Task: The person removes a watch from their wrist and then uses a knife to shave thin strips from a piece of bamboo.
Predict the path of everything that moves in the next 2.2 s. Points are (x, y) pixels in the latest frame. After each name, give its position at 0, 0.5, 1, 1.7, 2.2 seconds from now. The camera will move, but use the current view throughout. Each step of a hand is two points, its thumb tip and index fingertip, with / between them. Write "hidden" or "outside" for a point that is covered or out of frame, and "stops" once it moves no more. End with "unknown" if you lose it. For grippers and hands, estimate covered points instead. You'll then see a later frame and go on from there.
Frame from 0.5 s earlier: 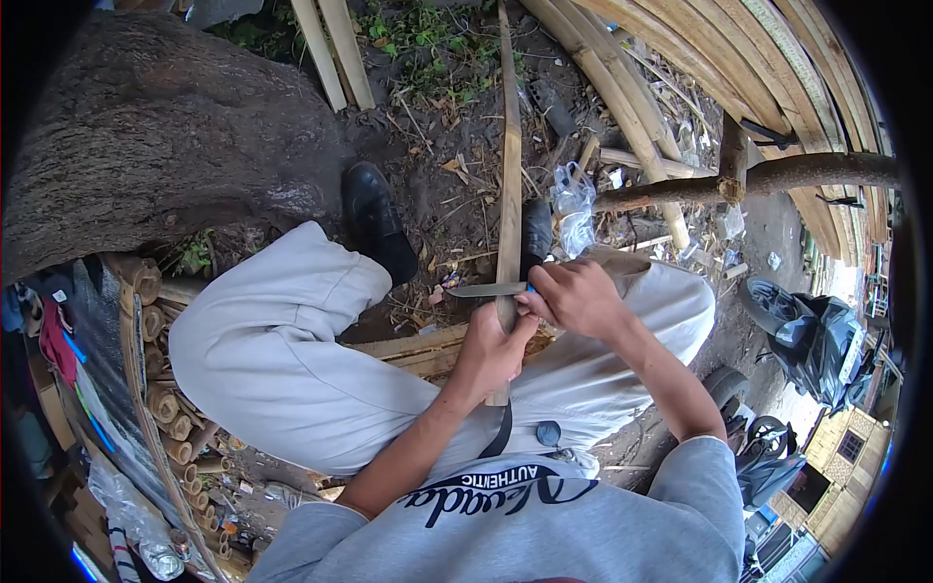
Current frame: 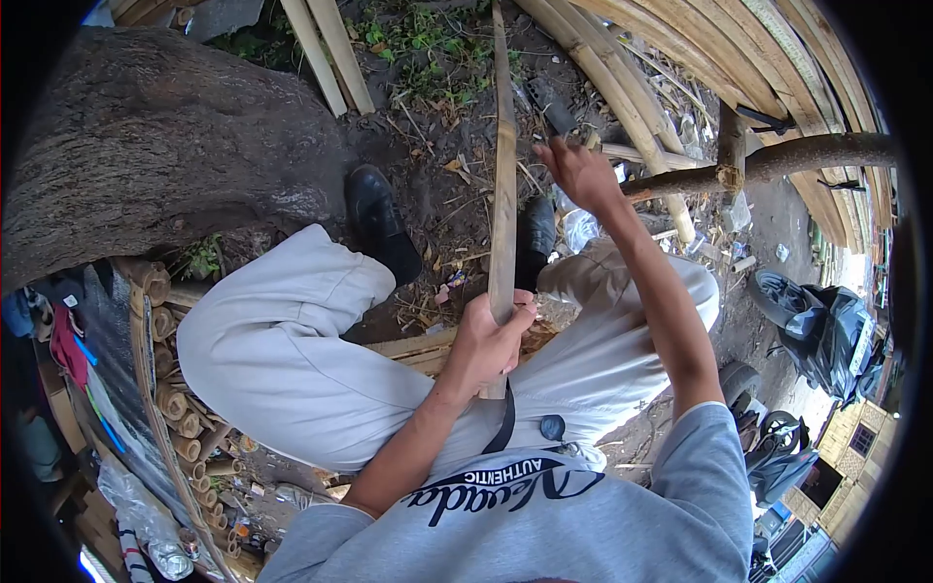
long bamboo strip: (504, 207) (503, 204) (501, 201) (499, 236) (493, 241)
knife with blue handle: (551, 141) (507, 214) (503, 211) (510, 320) (500, 232)
left hand: (533, 307)/(529, 300) (532, 314)/(525, 307) (530, 311)/(529, 300) (518, 363)/(526, 349) (524, 374)/(504, 368)
right hand: (538, 157)/(557, 159) (515, 217)/(538, 214) (517, 210)/(537, 209) (519, 330)/(552, 323) (508, 237)/(532, 231)

